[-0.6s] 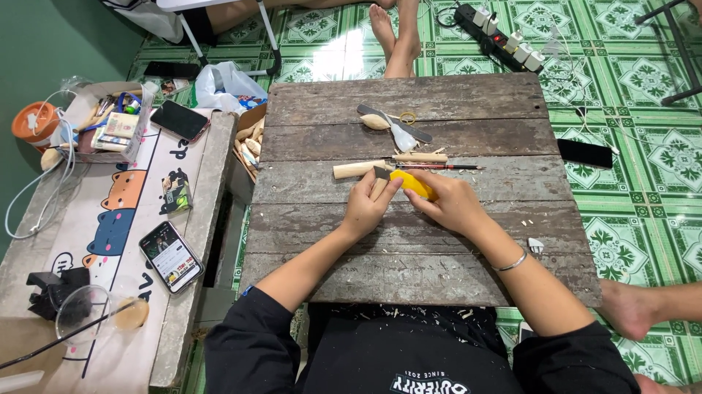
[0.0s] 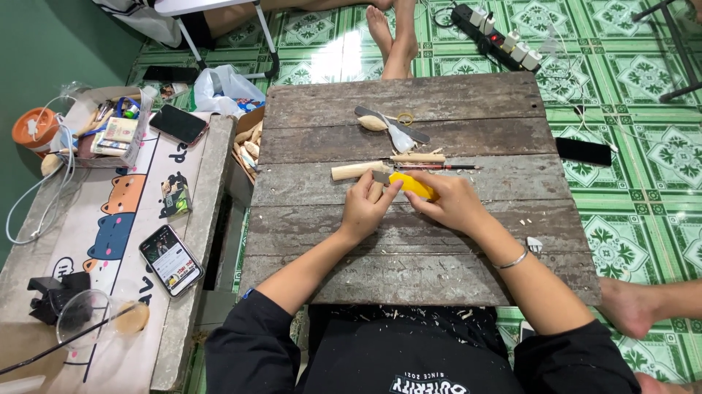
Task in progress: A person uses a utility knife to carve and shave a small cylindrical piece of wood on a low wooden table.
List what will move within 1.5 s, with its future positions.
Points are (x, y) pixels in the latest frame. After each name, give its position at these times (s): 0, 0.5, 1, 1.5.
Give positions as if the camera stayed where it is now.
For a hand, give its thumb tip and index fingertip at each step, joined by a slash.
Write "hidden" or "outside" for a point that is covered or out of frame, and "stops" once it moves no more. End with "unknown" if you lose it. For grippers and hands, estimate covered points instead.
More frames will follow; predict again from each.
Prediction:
left hand: (398, 186)/(384, 192) (396, 181)/(380, 193) (401, 184)/(388, 179) (400, 182)/(389, 173)

